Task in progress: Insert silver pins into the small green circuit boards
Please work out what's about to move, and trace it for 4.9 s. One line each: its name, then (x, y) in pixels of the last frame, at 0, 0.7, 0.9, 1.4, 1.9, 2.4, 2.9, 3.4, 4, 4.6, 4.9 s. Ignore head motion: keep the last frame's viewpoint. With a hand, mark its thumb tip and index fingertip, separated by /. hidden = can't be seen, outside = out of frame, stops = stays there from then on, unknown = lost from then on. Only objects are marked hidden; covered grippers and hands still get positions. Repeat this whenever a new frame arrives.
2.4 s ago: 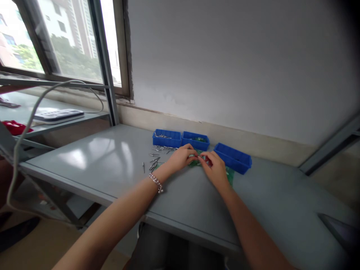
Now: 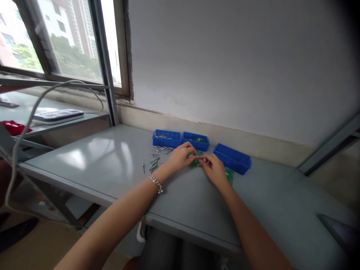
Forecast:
silver pin: (199, 157) (208, 153) (225, 150) (238, 156) (208, 154) (197, 158) (184, 142) (168, 137) (161, 135) stops
left hand: (198, 157)/(197, 155) (197, 157)/(195, 154) (195, 157)/(195, 154) (188, 155)/(192, 153) (194, 160)/(196, 156) (198, 162)/(198, 162) (184, 146)/(183, 143) (169, 137)/(168, 137) (162, 134)/(163, 132) (156, 133)/(157, 132) (157, 135)/(157, 130)
right hand: (201, 159)/(199, 159) (211, 154)/(208, 155) (230, 150)/(228, 151) (242, 155)/(241, 156) (211, 155)/(210, 156) (199, 159)/(197, 160) (233, 159)/(234, 157) (230, 164)/(230, 164) (232, 171)/(230, 168) (232, 168)/(230, 165) (231, 168)/(230, 165)

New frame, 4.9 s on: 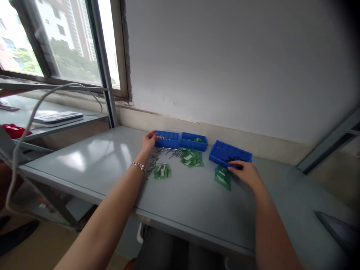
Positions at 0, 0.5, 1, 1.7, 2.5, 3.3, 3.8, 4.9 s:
silver pin: hidden hidden hidden hidden hidden (167, 149) (168, 148) (197, 160)
left hand: (156, 136)/(156, 131) (156, 135)/(156, 130) (156, 135)/(156, 133) (165, 146)/(167, 145) (162, 151)/(164, 149) (163, 151)/(165, 149) (165, 149)/(166, 148) (197, 159)/(198, 156)
right hand: (229, 167)/(228, 164) (238, 169)/(229, 166) (235, 171)/(229, 168) (232, 172)/(229, 170) (232, 169)/(230, 167) (230, 166)/(228, 162) (227, 160)/(222, 156) (200, 163)/(198, 164)

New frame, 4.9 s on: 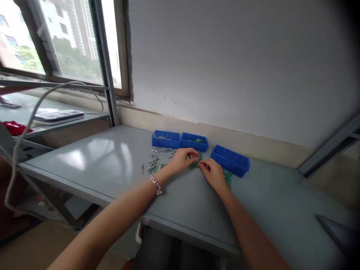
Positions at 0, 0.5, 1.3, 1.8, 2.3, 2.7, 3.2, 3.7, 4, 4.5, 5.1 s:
silver pin: (197, 160) (199, 161) (197, 160) (198, 161) (198, 160) (198, 158) (180, 140) (157, 138) (158, 137) hidden hidden
left hand: (197, 160)/(198, 157) (199, 162)/(200, 159) (198, 163)/(198, 161) (197, 160)/(196, 160) (197, 162)/(197, 158) (195, 159)/(195, 159) (178, 140)/(177, 141) (155, 136)/(155, 137) (156, 136)/(157, 134) (163, 135)/(164, 133) (182, 155)/(183, 155)

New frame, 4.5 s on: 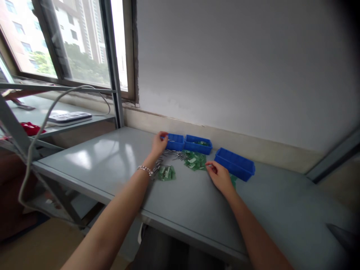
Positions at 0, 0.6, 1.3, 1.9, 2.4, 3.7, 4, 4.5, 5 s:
small green plastic bag: hidden (194, 158) (201, 158) (202, 161) (202, 161) (201, 158) (205, 141) (199, 143) (199, 143)
left hand: (167, 137)/(168, 135) (186, 157)/(186, 157) (202, 159)/(199, 157) (202, 169)/(200, 162) (200, 165)/(201, 162) (187, 151)/(189, 148) (176, 146)/(179, 142) (177, 148)/(180, 145) (177, 155)/(181, 153)
right hand: (209, 167)/(206, 166) (207, 167)/(204, 166) (204, 165)/(205, 170) (206, 165)/(207, 168) (206, 165)/(207, 169) (209, 161)/(208, 157) (208, 146)/(209, 140) (207, 147)/(206, 141) (210, 164)/(207, 163)

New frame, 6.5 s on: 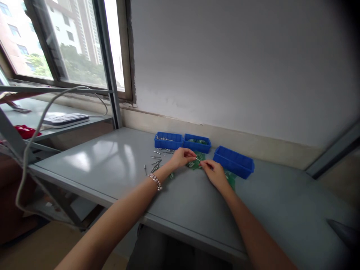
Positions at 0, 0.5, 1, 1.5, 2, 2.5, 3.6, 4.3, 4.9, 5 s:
silver pin: (199, 159) (198, 161) (199, 163) (199, 163) (200, 164) (199, 166) (196, 163) stops
left hand: (196, 159)/(196, 158) (194, 163)/(195, 163) (195, 164)/(196, 165) (195, 163)/(195, 164) (195, 163)/(196, 165) (196, 167)/(196, 167) (194, 165)/(194, 164) (194, 164)/(194, 164) (192, 162)/(192, 162) (192, 162)/(192, 162)
right hand: (202, 162)/(200, 167) (203, 160)/(200, 167) (202, 161)/(202, 168) (275, 180)/(289, 178) (282, 180)/(295, 179) (208, 157)/(206, 160) (197, 165)/(196, 166) (196, 165)/(197, 164) (200, 166)/(198, 165) (201, 166)/(198, 165)

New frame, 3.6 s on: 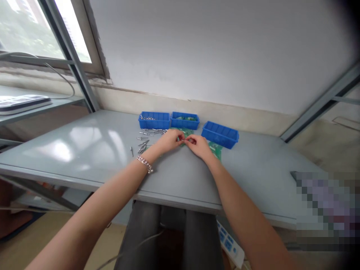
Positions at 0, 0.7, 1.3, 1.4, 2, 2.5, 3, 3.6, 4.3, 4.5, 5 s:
silver pin: (184, 140) (185, 141) (185, 140) (185, 140) (185, 139) (185, 138) (186, 138) (185, 136) (139, 117) (139, 117) (142, 118)
left hand: (183, 142)/(183, 141) (183, 141)/(182, 142) (181, 140)/(180, 140) (180, 140)/(181, 140) (179, 139)/(180, 138) (179, 140)/(181, 138) (182, 139)/(181, 140) (183, 136)/(182, 139) (138, 114)/(137, 113) (139, 115)/(138, 114) (141, 117)/(140, 115)
right hand: (185, 142)/(185, 143) (185, 142)/(185, 142) (189, 143)/(186, 142) (189, 143)/(187, 142) (189, 142)/(188, 141) (189, 140)/(188, 140) stops

